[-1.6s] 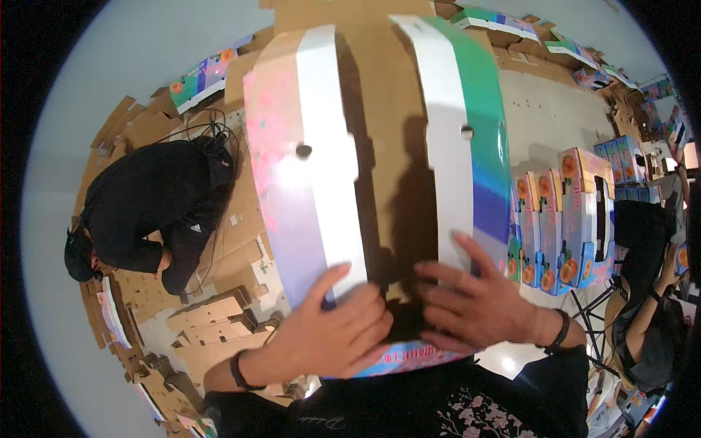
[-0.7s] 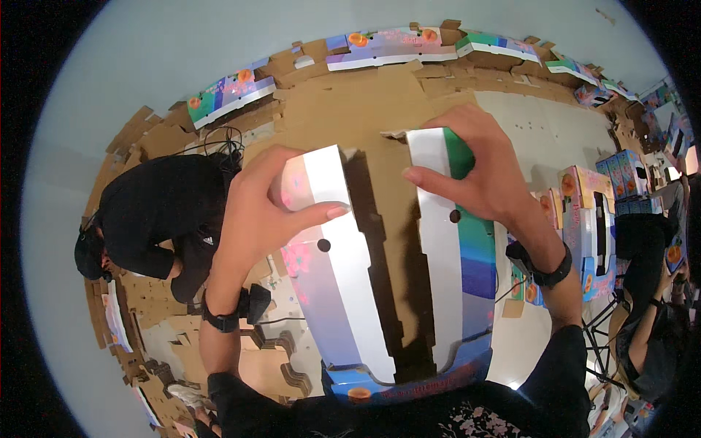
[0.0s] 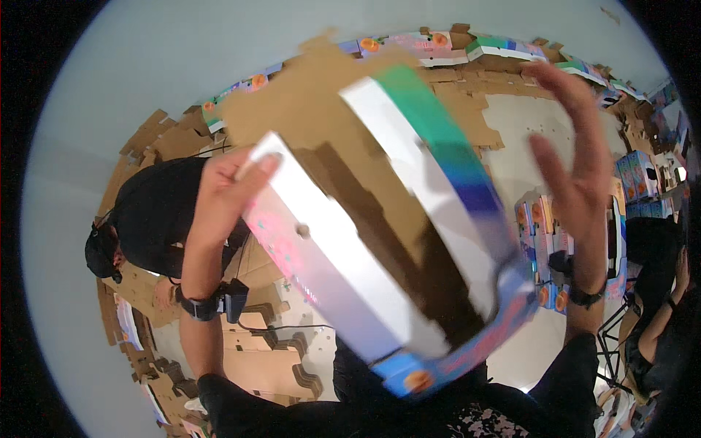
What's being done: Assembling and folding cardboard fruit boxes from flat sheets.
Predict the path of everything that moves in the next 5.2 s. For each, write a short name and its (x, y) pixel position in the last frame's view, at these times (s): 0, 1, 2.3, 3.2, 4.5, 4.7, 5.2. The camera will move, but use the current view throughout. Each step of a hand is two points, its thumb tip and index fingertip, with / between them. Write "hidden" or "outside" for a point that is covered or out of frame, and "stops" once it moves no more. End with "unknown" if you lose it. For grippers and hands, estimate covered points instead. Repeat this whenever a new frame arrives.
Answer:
printed peach cardboard box: (383, 224) (365, 195) (381, 201) (384, 207) (390, 201) (390, 202) (393, 206)
left hand: (275, 158)/(285, 162) (440, 241)/(428, 214) (333, 329)/(323, 305) (318, 316)/(308, 284) (303, 311)/(286, 264) (301, 317)/(294, 269) (301, 318)/(306, 287)
right hand: (529, 134)/(541, 71) (450, 314)/(469, 266) (465, 314)/(470, 283) (487, 289)/(490, 259) (515, 278)/(530, 235) (518, 280)/(520, 239) (525, 261)/(514, 241)

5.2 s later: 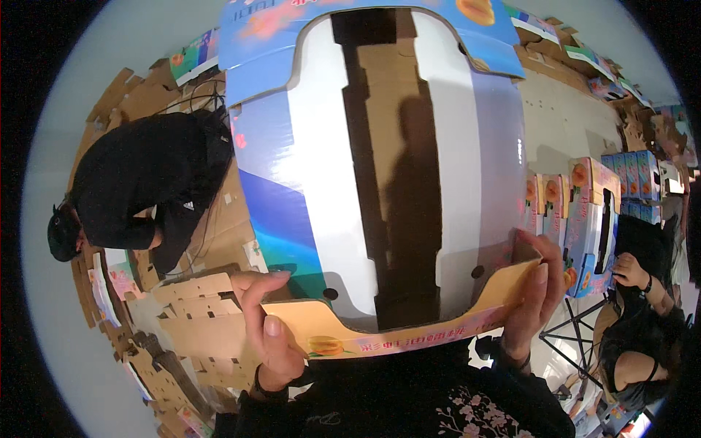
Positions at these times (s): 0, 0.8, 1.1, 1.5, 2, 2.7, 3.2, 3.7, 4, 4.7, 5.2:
printed peach cardboard box: (386, 181) (381, 198) (383, 196) (401, 187) (470, 147) (587, 226) (595, 236) stops
printed peach cardboard box: hidden hidden hidden hidden (375, 93) (375, 93) (375, 93) (375, 93) (371, 90) (401, 181) (429, 168)
left hand: (269, 321)/(274, 275) (275, 309)/(281, 287) (281, 293)/(251, 250) (400, 335)/(346, 269) (385, 310)/(381, 294) (371, 296)/(369, 288) (365, 307)/(363, 295) (366, 323)/(364, 305) (367, 334)/(369, 314) (243, 220)/(253, 202) (244, 180)/(258, 169)
right hand: (536, 265)/(522, 234) (523, 256)/(526, 223) (521, 250)/(524, 220) (542, 245)/(580, 198) (492, 292)/(547, 216) (596, 246)/(605, 243) (459, 176)/(458, 168) (427, 146)/(422, 155) (431, 121)/(424, 125) (551, 149)/(531, 126) (539, 263)/(552, 220)

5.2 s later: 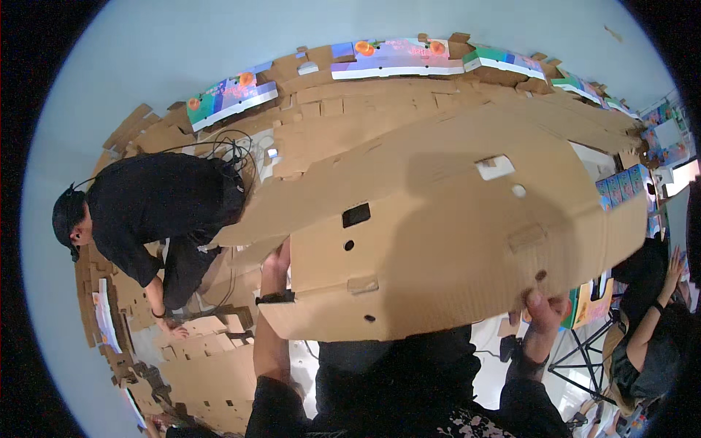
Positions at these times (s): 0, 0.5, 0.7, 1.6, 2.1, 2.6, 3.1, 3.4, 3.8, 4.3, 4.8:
printed peach cardboard box: (427, 219) (397, 257) (381, 268) (392, 287) (409, 261) (399, 261) (357, 260) (344, 271) (343, 273) (386, 271) (374, 264)
left hand: (259, 230)/(272, 220) (231, 214)/(244, 203) (202, 221)/(213, 214) (296, 427)/(273, 421) (366, 403)/(304, 393) (337, 417)/(331, 410) (250, 357)/(245, 340) (235, 400)/(222, 364) (274, 420)/(205, 374) (333, 395)/(358, 383) (337, 427)/(344, 396)
right hand: (529, 294)/(541, 253) (557, 283)/(550, 263) (548, 260)/(533, 256) (525, 289)/(530, 292) (543, 336)/(552, 314) (554, 296)/(570, 266) (488, 355)/(499, 338) (491, 356)/(493, 344) (491, 365)/(478, 363) (475, 376)/(449, 376) (472, 409)/(454, 386)

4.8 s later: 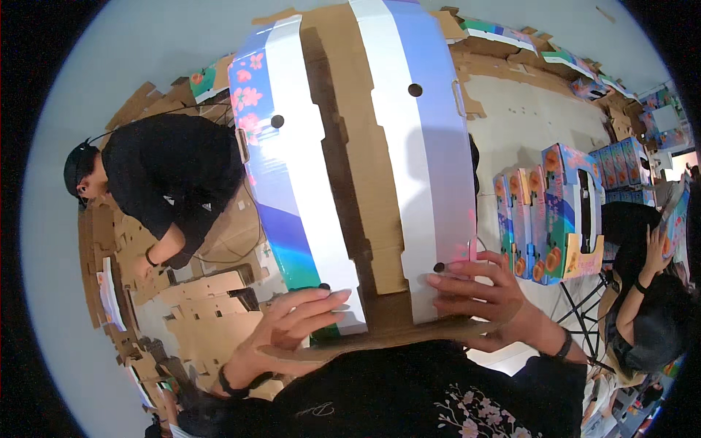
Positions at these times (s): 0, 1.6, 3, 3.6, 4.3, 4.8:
printed peach cardboard box: (361, 181) (356, 180) (356, 154) (363, 112) (390, 134) (358, 132)
left hand: (329, 352)/(334, 306) (295, 291)/(251, 248) (306, 147)/(293, 129) (204, 115)/(220, 114) (339, 207)/(332, 193) (296, 370)/(316, 336)
right hand: (462, 332)/(440, 299) (476, 249)/(482, 210) (397, 118)/(402, 90) (596, 95)/(586, 58) (419, 237)/(419, 209) (476, 136)/(458, 115)

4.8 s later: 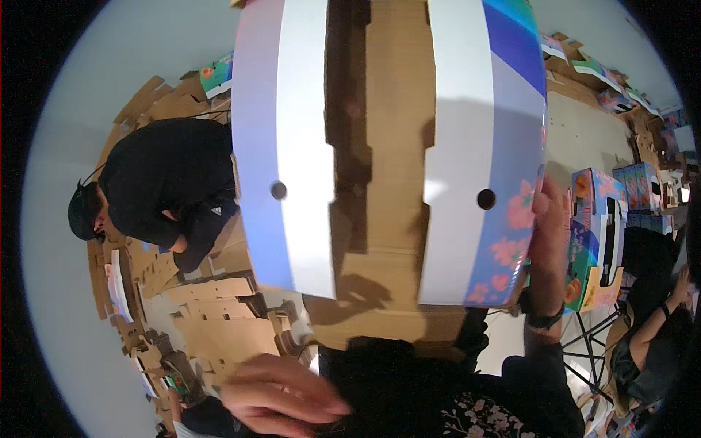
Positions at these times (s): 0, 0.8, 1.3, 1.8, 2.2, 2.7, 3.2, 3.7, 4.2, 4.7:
printed peach cardboard box: (383, 159) (373, 179) (375, 187) (370, 192) (366, 189) (369, 197) (374, 201) (368, 215) (362, 198) (363, 191)
left hand: (307, 428)/(328, 407) (256, 240)/(254, 190) (242, 290)/(233, 235) (306, 340)/(279, 332) (346, 353)/(316, 325) (342, 337)/(267, 297) (303, 324)/(290, 292) (322, 387)/(310, 343) (294, 353)/(246, 292) (276, 346)/(265, 297)
right hand: (526, 186)/(500, 144) (514, 219)/(489, 170) (506, 292)/(517, 210) (497, 303)/(517, 267) (452, 352)/(476, 311) (461, 325)/(510, 280) (490, 307)/(495, 263) (490, 361)/(514, 286) (512, 306)/(532, 240) (520, 297)/(516, 248)

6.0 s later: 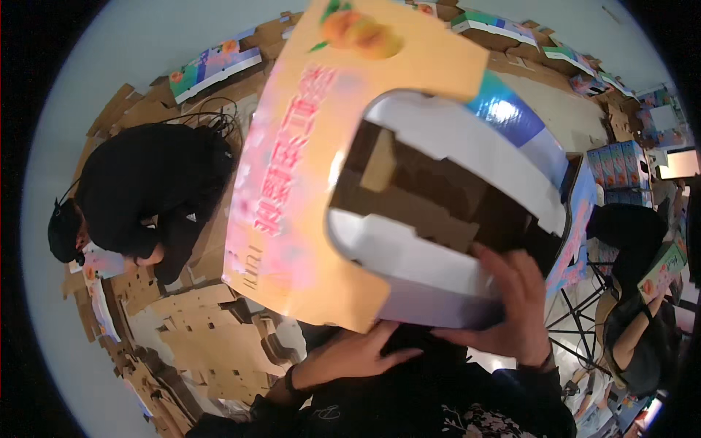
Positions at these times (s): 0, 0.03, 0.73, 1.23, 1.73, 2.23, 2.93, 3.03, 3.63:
printed peach cardboard box: (405, 181) (410, 174) (579, 221) (564, 205) stops
left hand: (415, 350)/(412, 310) (410, 348)/(410, 310) (259, 299)/(257, 296) (277, 334)/(272, 331) (256, 331)/(266, 323) (271, 331)/(272, 342) (268, 327)/(256, 326) (266, 329)/(254, 327) (260, 335)/(271, 339)
right hand: (450, 325)/(483, 244) (461, 317)/(498, 240) (570, 236)/(588, 228) (525, 197)/(541, 170) (418, 177)/(412, 159) (407, 171)/(402, 156) (417, 179)/(410, 167) stops

